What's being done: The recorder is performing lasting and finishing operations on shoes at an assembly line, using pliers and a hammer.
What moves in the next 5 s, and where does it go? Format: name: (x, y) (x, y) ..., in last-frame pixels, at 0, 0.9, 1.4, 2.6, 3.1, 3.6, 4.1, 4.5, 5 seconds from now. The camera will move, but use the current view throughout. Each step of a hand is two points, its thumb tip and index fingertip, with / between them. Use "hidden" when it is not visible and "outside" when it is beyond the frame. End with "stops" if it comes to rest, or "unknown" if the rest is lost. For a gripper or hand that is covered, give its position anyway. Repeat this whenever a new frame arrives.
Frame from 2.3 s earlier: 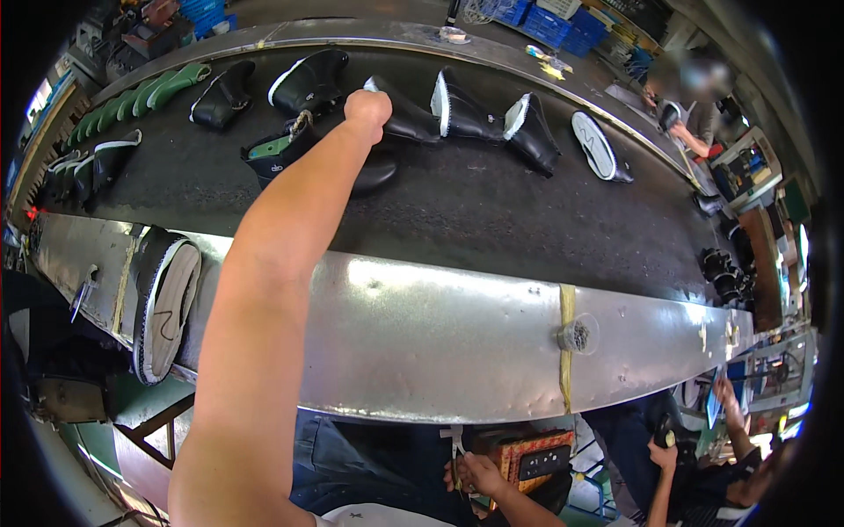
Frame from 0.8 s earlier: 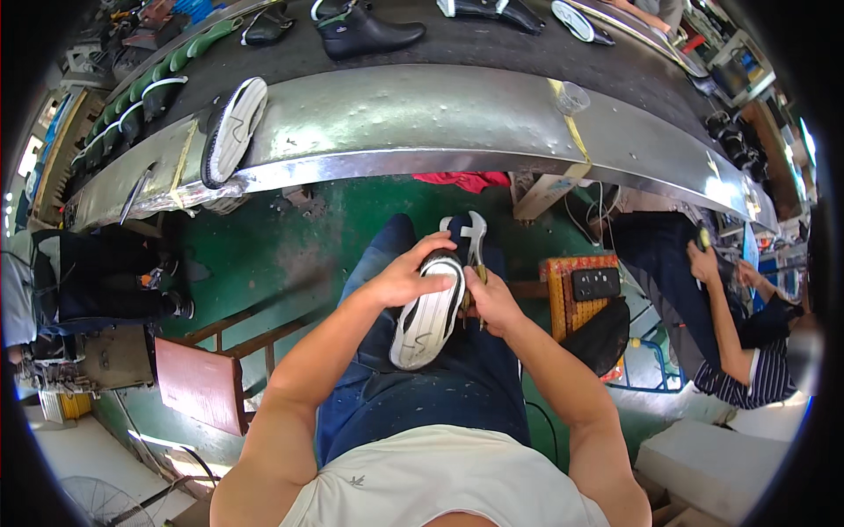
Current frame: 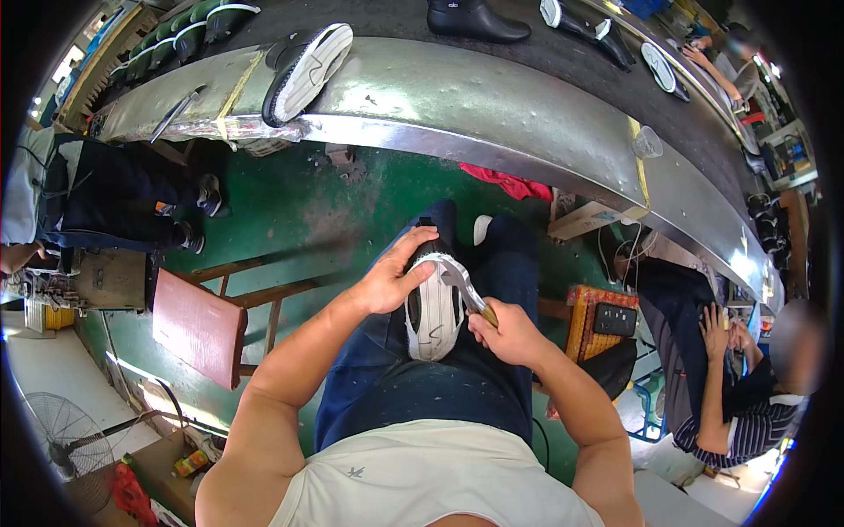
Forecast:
black ankle boot with white insole: (433, 300) (439, 304) (456, 301) (484, 314) (481, 305) (486, 307) (479, 308) (482, 310) (487, 281)
metal lasting pliers: (467, 290) (470, 281) (494, 293) (497, 319) (498, 338) (513, 314) (499, 280) (498, 320) (540, 321)
left hand: (428, 268)/(434, 236) (434, 271)/(437, 231) (431, 316)/(428, 274) (469, 325)/(460, 299) (456, 297)/(452, 286) (475, 315)/(473, 284) (479, 322)/(483, 291) (469, 334)/(446, 295) (455, 316)/(465, 259)
right hand: (470, 322)/(471, 319) (469, 314)/(482, 304) (472, 324)/(471, 319) (524, 342)/(535, 337) (510, 367)/(513, 352) (523, 334)/(528, 324) (513, 295)/(518, 309) (513, 330)/(518, 342) (540, 336)/(526, 343)

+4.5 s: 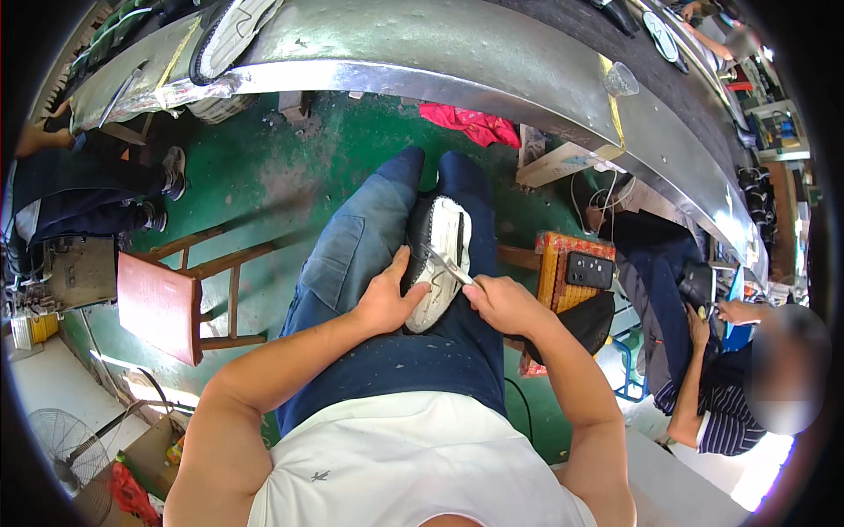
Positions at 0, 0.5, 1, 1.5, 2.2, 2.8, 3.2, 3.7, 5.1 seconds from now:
black ankle boot with white insole: (438, 261) (436, 227) (418, 254) (452, 262) (441, 242) (444, 241) (447, 249) (445, 253) outside
metal lasting pliers: (455, 271) (503, 272) (500, 278) (480, 287) (453, 274) (471, 254) (479, 227) (477, 231) (561, 81)
left hand: (424, 288)/(397, 246) (401, 269)/(409, 204) (460, 193)/(449, 212) (423, 248)/(429, 239) (432, 238)/(422, 216) (438, 243)/(441, 203) (440, 252)/(454, 221) (443, 255)/(421, 216) outside
right hand: (471, 282)/(480, 296) (504, 289)/(489, 297) (486, 313)/(485, 299) (492, 323)/(489, 292) (450, 302)/(454, 296) (467, 278)/(461, 285) (485, 235)/(483, 257) (476, 251)/(475, 270) (564, 105)/(584, 90)

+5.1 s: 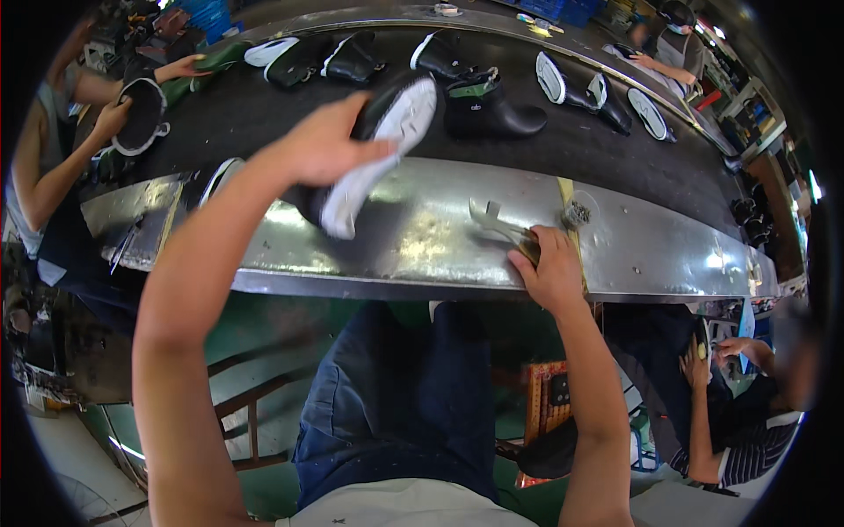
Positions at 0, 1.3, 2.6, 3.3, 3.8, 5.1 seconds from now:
black ankle boot with white insole: (373, 152) (349, 145) stops
black ankle boot with white insole: (439, 57) (450, 63) (301, 192) (305, 204) (324, 223) (324, 218)
metal lasting pliers: (508, 231) (493, 244) (375, 308) (364, 248) (391, 319) (394, 288)
left hand: (386, 153)/(371, 110) (422, 48)/(424, 54) (317, 158)/(284, 149) (323, 163)/(280, 149) (348, 172)/(298, 148) (347, 181)/(301, 156)
right hand: (513, 257)/(534, 232) (501, 268)/(523, 239) (377, 342)/(385, 350) (391, 290)/(394, 282) (399, 363)/(408, 353) (422, 324)/(433, 319)

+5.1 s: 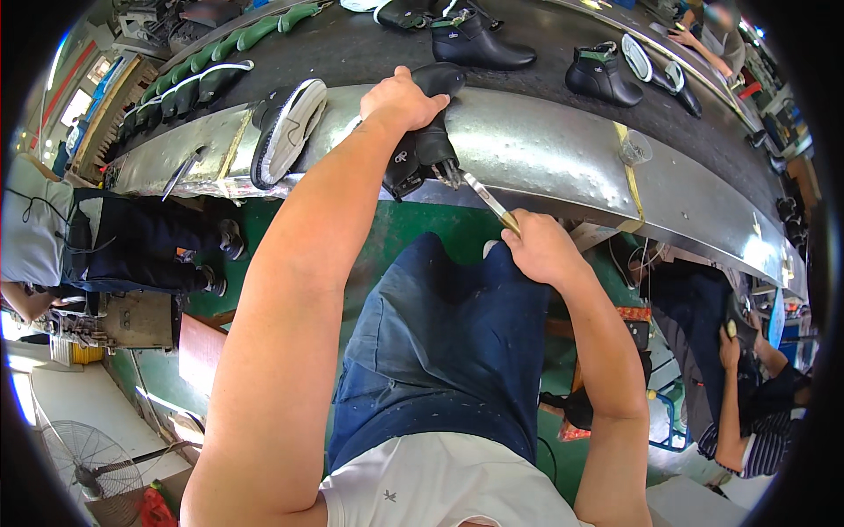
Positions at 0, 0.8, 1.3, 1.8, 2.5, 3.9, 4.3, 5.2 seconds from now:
black ankle boot with white insole: (419, 134) (416, 135) (413, 141) (382, 262) (471, 304) (450, 336) (450, 334) (463, 333)
metal lasting pliers: (485, 198) (481, 189) (503, 275) (667, 332) (495, 250) (478, 327) (477, 320) (493, 308)
left hand: (446, 101)/(399, 80) (444, 99)/(395, 79) (436, 97)/(395, 91) (348, 224)/(373, 230) (452, 343)/(453, 302) (450, 303)/(454, 274) (447, 301)/(451, 274) (463, 305)/(473, 278)
right hand: (510, 233)/(518, 231) (488, 225)/(498, 225) (502, 317)/(495, 305) (577, 307)/(602, 297) (536, 268)/(482, 288) (480, 355)/(470, 354) (480, 347)/(482, 349) (498, 337)/(500, 337)

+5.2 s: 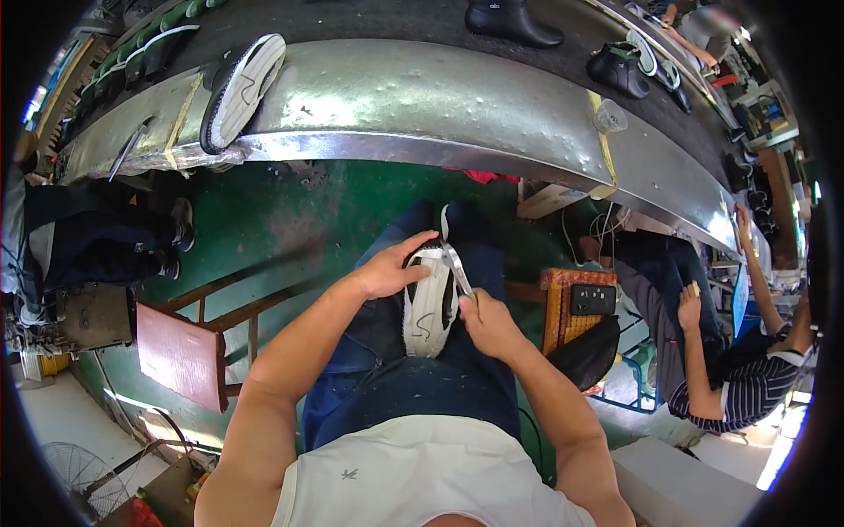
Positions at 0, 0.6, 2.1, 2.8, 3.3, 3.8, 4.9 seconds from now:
black ankle boot with white insole: (429, 300) (434, 300) (458, 288) (436, 293) (430, 294) (438, 286) (461, 303)
metal lasting pliers: (459, 273) (476, 263) (481, 308) (478, 290) (458, 265) (466, 287) (488, 323)
left hand: (427, 270)/(436, 242) (413, 318)/(427, 262) (429, 276)/(431, 269) (429, 295)/(434, 263) (418, 308)/(407, 279) (421, 329)/(407, 265) (435, 288)/(438, 278)
right hand: (467, 303)/(468, 303) (460, 294)/(470, 289) (494, 328)/(496, 313) (494, 319)/(494, 320) (464, 286)/(469, 285) (475, 312)/(476, 317) (503, 347)/(506, 330)

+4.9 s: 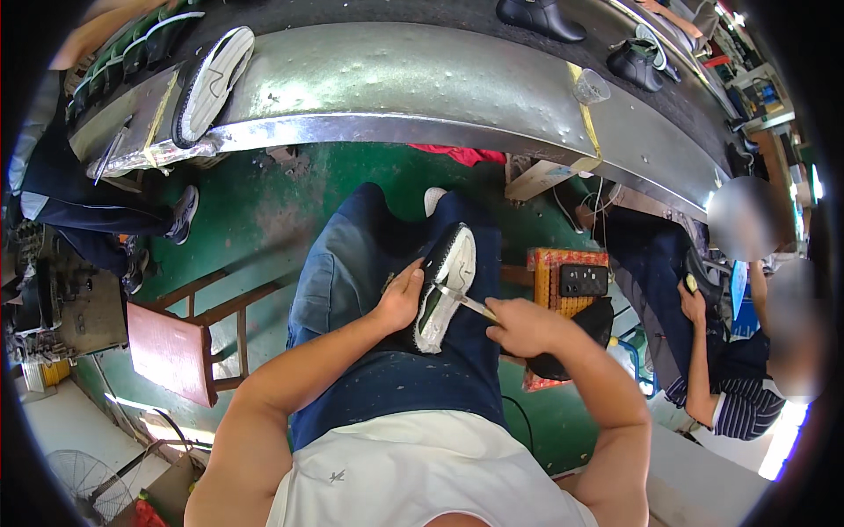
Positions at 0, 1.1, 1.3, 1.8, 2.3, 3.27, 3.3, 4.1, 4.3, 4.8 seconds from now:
black ankle boot with white insole: (444, 286) (439, 282) (438, 283) (445, 283) (444, 276) (446, 277) (445, 278) (442, 278) (444, 276) (423, 274)
metal lasting pliers: (471, 304) (470, 296) (466, 301) (479, 283) (472, 278) (471, 241) (471, 237) (460, 315) (455, 312) (445, 327)
left hand: (417, 270)/(420, 261) (426, 304)/(414, 262) (426, 312)/(413, 261) (438, 298)/(422, 247) (434, 285)/(424, 243) (441, 280)/(434, 239) (441, 280)/(429, 238) (458, 276)/(439, 240) (449, 277)/(433, 236) (425, 278)/(411, 237)
right hand: (486, 330)/(490, 312) (492, 295)/(484, 285) (485, 302)/(478, 289) (503, 298)/(499, 269) (466, 303)/(473, 314) (478, 260)/(483, 279) (478, 261)/(481, 280) (474, 334)/(483, 324) (470, 336)/(482, 326) (454, 346)/(462, 340)

